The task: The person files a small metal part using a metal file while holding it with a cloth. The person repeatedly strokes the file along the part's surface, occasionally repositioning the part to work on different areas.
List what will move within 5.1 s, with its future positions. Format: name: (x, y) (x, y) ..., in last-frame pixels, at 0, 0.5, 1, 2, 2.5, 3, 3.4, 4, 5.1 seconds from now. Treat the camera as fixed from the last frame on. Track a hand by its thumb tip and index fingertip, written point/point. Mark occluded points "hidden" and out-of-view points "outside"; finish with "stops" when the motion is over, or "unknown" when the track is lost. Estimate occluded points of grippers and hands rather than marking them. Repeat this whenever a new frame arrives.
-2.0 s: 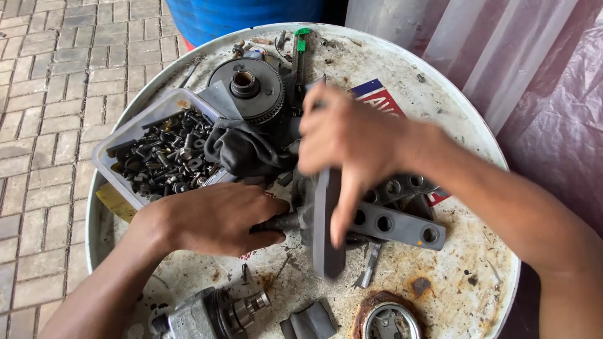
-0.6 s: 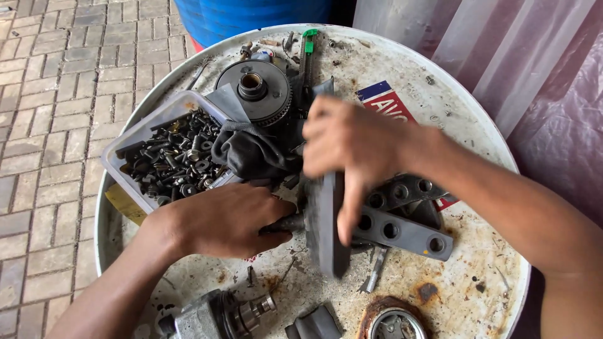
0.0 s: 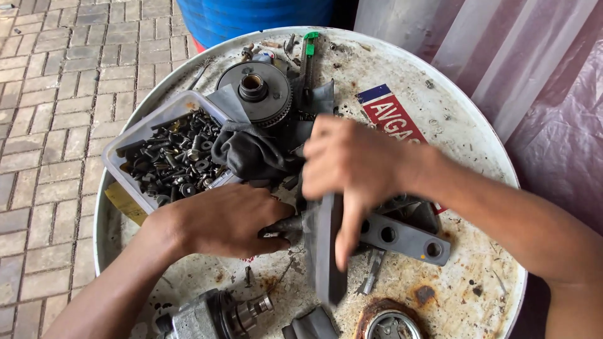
dark-handled wire brush: (329, 215) (329, 247) (329, 205) (333, 187) (329, 238) (327, 237) (326, 220) (326, 216) (327, 238)
left hand: (293, 250)/(274, 239) (295, 252)/(265, 241) (292, 244)/(280, 236) (295, 243)/(276, 234) (297, 243)/(271, 236) (300, 239)/(270, 232) (298, 235)/(279, 228) (297, 233)/(280, 228) (294, 232)/(270, 230)
right hand: (351, 268)/(341, 193) (347, 297)/(338, 221) (346, 256)/(337, 192) (352, 236)/(350, 168) (347, 295)/(339, 213) (341, 286)/(338, 211) (346, 276)/(342, 199) (342, 262)/(332, 197) (343, 292)/(333, 212)

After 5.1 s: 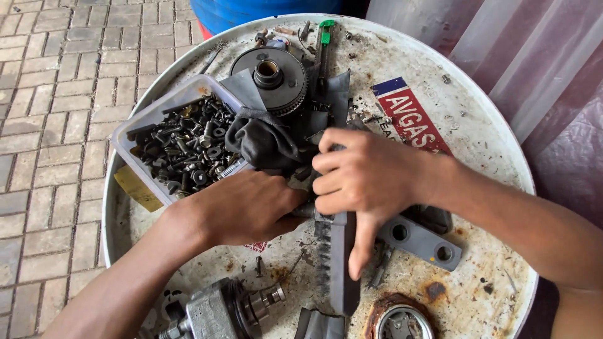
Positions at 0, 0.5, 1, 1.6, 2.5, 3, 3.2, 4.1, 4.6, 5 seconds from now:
dark-handled wire brush: (342, 228) (341, 188) (346, 177) (340, 215) (345, 178) (347, 178) (338, 219) (342, 194) (350, 174) (344, 195)
right hand: (359, 282)/(348, 201) (362, 233)/(352, 170) (366, 223)/(360, 159) (363, 266)/(345, 196) (361, 221)/(358, 162) (363, 230)/(360, 164) (362, 271)/(343, 198) (356, 244)/(356, 179) (364, 220)/(361, 161) (361, 247)/(364, 177)

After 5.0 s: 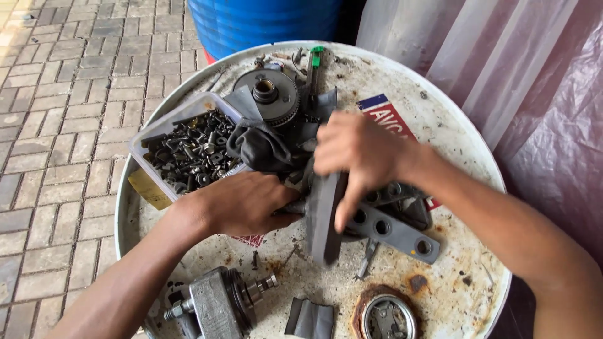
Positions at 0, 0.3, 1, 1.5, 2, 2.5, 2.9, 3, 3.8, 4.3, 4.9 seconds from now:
dark-handled wire brush: (330, 188) (337, 167) (328, 199) (340, 157) (327, 221) (335, 161) (332, 168) (330, 221) (326, 175) (364, 121) (380, 116)
left hand: (301, 222)/(281, 215) (303, 220)/(279, 217) (300, 220)/(278, 218) (300, 222)/(275, 219) (303, 221)/(277, 221) (303, 226)/(270, 220) (302, 226)/(272, 221) (303, 224)/(274, 222) (301, 227)/(272, 222) (300, 227)/(270, 219) (309, 235)/(270, 221)
right hand: (344, 232)/(347, 173) (344, 201)/(357, 150) (345, 234)/(343, 183) (348, 183)/(354, 145) (343, 264)/(332, 202) (348, 190)/(360, 143) (346, 206)/(348, 153) (345, 266)/(341, 200) (346, 209)/(347, 157) (363, 132)/(390, 103) (378, 101)/(403, 96)

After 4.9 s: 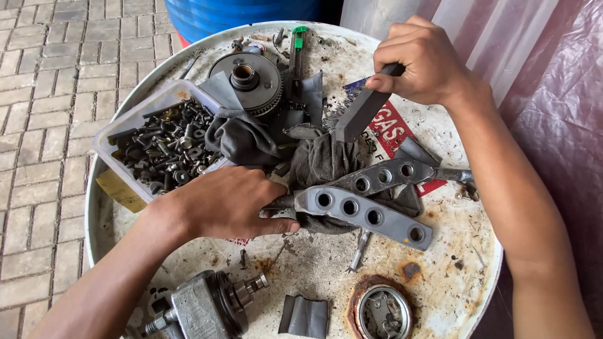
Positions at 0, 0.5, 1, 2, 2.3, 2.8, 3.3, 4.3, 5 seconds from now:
dark-handled wire brush: (367, 102) (370, 106) (368, 108) (340, 172) (329, 158) (317, 168) (343, 130) (344, 157) (339, 166)
grey metal footpeg with four holes: (360, 212) (360, 211) (360, 211) (360, 213) (359, 214) (359, 213) (359, 226) (368, 216) (369, 212)
left hand: (297, 232)/(255, 218) (297, 227)/(258, 214) (296, 216)/(257, 214) (294, 220)/(261, 212) (290, 226)/(261, 213) (287, 229)/(256, 220) (288, 232)/(252, 231) (281, 177)/(280, 177) (296, 185)/(289, 166)
right hand: (365, 85)/(391, 79) (366, 88)/(393, 84) (362, 90)/(388, 83) (344, 207)/(344, 155) (340, 202)/(330, 145) (334, 210)/(325, 160) (346, 133)/(352, 118) (318, 128)/(347, 137) (308, 148)/(335, 143)

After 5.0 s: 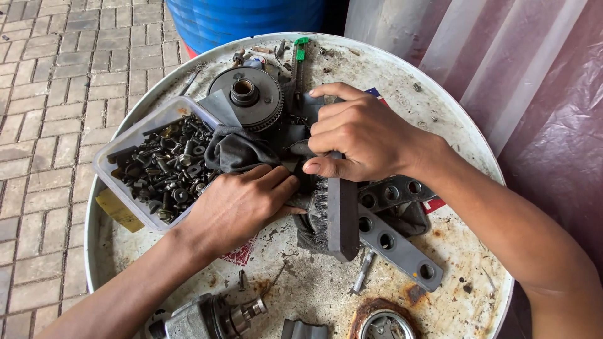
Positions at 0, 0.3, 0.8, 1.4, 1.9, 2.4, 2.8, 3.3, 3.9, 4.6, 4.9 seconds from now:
dark-handled wire brush: (340, 186) (341, 192) (341, 177) (334, 208) (335, 228) (343, 174) (334, 201) (331, 218) (340, 186) (336, 178) (334, 189)
left hand: (297, 202)/(291, 182) (304, 210)/(285, 193) (305, 214)/(282, 197) (304, 230)/(275, 207) (280, 201)/(269, 208) (287, 195)/(273, 201) (288, 197)/(275, 200) (284, 198)/(268, 206) (292, 210)/(275, 205) stops
right hand: (307, 169)/(337, 161) (308, 176)/(342, 165) (326, 206)/(349, 165) (296, 221)/(328, 199) (310, 257)/(334, 227) (324, 164)/(352, 163) (313, 197)/(343, 195) (300, 226)/(330, 210) (315, 190)/(335, 178) (318, 189)/(332, 174) (315, 196)/(331, 180)

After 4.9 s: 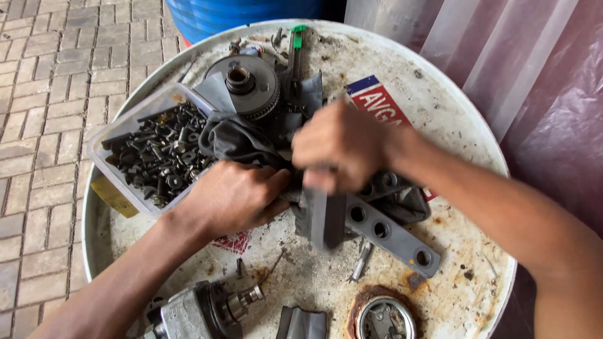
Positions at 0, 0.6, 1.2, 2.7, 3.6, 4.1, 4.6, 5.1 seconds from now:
dark-handled wire brush: (330, 174) (324, 218) (330, 157) (319, 174) (304, 174) (304, 181) (310, 141) (302, 175)
left hand: (290, 193)/(272, 195) (279, 192)/(267, 194) (293, 192)/(274, 191) (287, 193)/(276, 186) (279, 194)/(265, 196) (272, 190)/(266, 197) (278, 198)/(269, 191) (255, 205)/(250, 196)
right hand: (310, 182)/(327, 166) (290, 243)/(315, 215) (299, 155)/(339, 150) (289, 166)/(327, 158) (269, 191)/(307, 180) (272, 195)/(305, 186) (283, 143)/(317, 140) (269, 185)/(303, 180)

